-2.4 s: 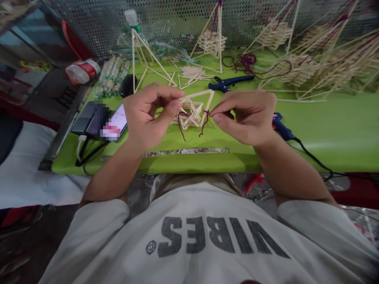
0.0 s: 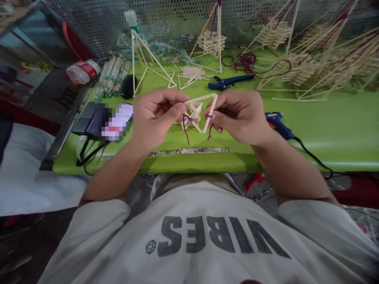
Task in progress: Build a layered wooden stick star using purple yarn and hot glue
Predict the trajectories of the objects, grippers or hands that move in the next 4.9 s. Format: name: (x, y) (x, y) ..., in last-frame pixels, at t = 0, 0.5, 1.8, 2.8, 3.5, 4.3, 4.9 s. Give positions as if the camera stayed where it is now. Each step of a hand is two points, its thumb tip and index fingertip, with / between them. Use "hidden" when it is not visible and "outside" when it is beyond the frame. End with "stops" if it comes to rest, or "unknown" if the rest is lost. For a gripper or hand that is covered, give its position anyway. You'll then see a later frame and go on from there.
small wooden stick triangle with purple yarn ties: (201, 110) (201, 110) (197, 105) (195, 101) (196, 104) (193, 108) (193, 111)
left hand: (188, 108)/(187, 100) (189, 111)/(189, 100) (185, 105)/(183, 94) (183, 101)/(181, 91) (186, 103)/(186, 99) (172, 105)/(172, 97) (173, 120)/(171, 111)
right hand: (202, 128)/(207, 119) (205, 124)/(208, 116) (210, 113)/(211, 117) (212, 112)/(211, 120) (207, 118)/(208, 128) (200, 123)/(205, 130) (198, 126)/(194, 141)

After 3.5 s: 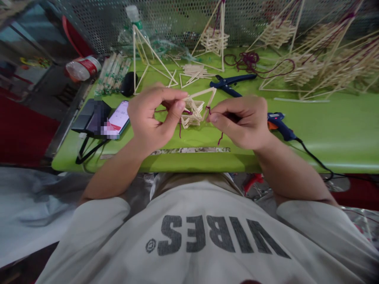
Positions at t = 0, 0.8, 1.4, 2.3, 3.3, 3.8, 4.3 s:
small wooden stick triangle with purple yarn ties: (198, 103) (195, 107) (195, 110) (188, 86) (194, 120) (205, 97) (200, 102)
left hand: (188, 101)/(189, 97) (174, 103)/(175, 95) (175, 118)/(173, 109) (163, 99)/(159, 86) (171, 128)/(157, 124) (192, 109)/(183, 111) (190, 101)/(183, 121)
right hand: (209, 117)/(210, 127) (202, 122)/(206, 129) (201, 125)/(196, 140) (196, 129)/(194, 140) (218, 131)/(209, 139) (219, 104)/(216, 125) (225, 103)/(223, 105)

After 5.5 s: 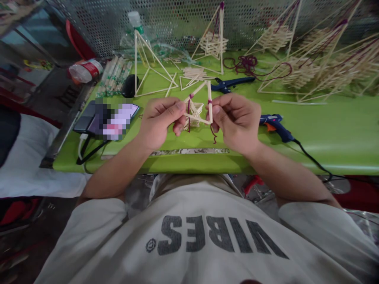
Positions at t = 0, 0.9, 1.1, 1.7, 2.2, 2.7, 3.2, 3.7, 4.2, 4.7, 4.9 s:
small wooden stick triangle with purple yarn ties: (201, 106) (199, 107) (199, 107) (198, 106) (199, 105) (196, 98) stops
left hand: (186, 102)/(184, 121) (188, 103)/(183, 125) (188, 103)/(182, 125) (187, 101)/(181, 123) (186, 101)/(180, 124) (183, 98)/(180, 120) (180, 97)/(179, 118) (182, 99)/(180, 120) stops
right hand: (215, 108)/(209, 112) (214, 113)/(211, 108) (213, 113)/(209, 109) (219, 115)/(217, 114) (212, 120)/(206, 99) (222, 114)/(222, 94) (233, 91)/(228, 107) (259, 74)/(228, 113) (221, 93)/(221, 106) (218, 124)/(205, 92) (218, 122)/(210, 86)

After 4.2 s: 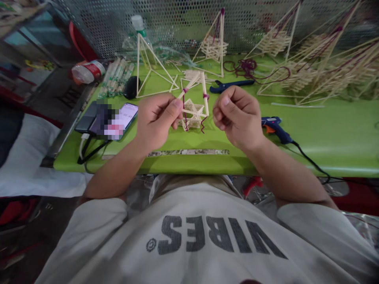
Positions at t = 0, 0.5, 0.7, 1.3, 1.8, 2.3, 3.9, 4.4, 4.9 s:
small wooden stick triangle with purple yarn ties: (197, 99) (197, 100) (197, 100) (198, 101) (198, 105) (198, 107) (196, 101) (193, 97) (199, 108)
left hand: (183, 100)/(181, 120) (185, 100)/(181, 120) (185, 100)/(181, 120) (186, 102)/(181, 122) (187, 105)/(178, 126) (188, 106)/(178, 126) (180, 100)/(178, 121) (183, 91)/(178, 116) (192, 102)/(183, 125)
right hand: (222, 95)/(222, 107) (219, 125)/(206, 94) (218, 123)/(210, 88) (217, 129)/(215, 85) (210, 129)/(199, 106) (207, 126)/(201, 105) (275, 73)/(258, 89) (216, 108)/(218, 90) (210, 110)/(206, 105)

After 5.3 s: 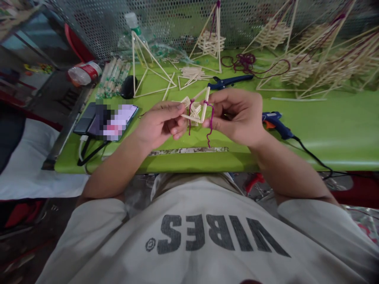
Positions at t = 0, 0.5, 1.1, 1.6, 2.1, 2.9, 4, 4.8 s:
small wooden stick triangle with purple yarn ties: (197, 108) (200, 113) (197, 106) (182, 94) (145, 71) (153, 79) (157, 81) (160, 81)
left hand: (188, 103)/(180, 124) (193, 105)/(183, 127) (186, 98)/(179, 122) (168, 83)/(166, 117) (115, 80)/(135, 111) (116, 55)/(145, 111) (128, 58)/(149, 112) (123, 71)/(145, 110)
right hand: (199, 130)/(201, 107) (203, 123)/(206, 119) (208, 122)/(211, 120) (240, 68)/(242, 85) (251, 63)/(252, 81) (218, 84)/(221, 91) (231, 64)/(236, 98) (215, 86)/(216, 98)

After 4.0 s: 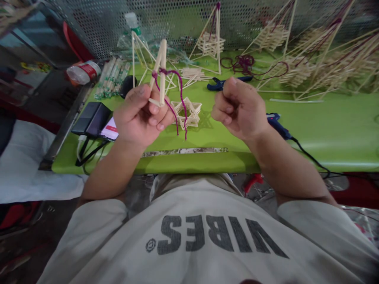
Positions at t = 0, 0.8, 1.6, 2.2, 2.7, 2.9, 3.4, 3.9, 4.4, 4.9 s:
small wooden stick triangle with purple yarn ties: (158, 81) (161, 82) (161, 83) (162, 83) (162, 84) (163, 84) (178, 89) (190, 98) (183, 95) (196, 110)
left hand: (129, 58)/(149, 113) (124, 71)/(145, 111) (115, 60)/(148, 113) (121, 60)/(148, 113) (120, 59)/(149, 114) (122, 59)/(149, 113) (143, 69)/(163, 115) (161, 83)/(173, 117) (146, 79)/(165, 117) (173, 104)/(178, 126)
right hand: (231, 65)/(236, 99) (215, 87)/(216, 99) (223, 82)/(242, 108) (230, 71)/(234, 102) (219, 93)/(222, 104) (228, 81)/(221, 105) unknown

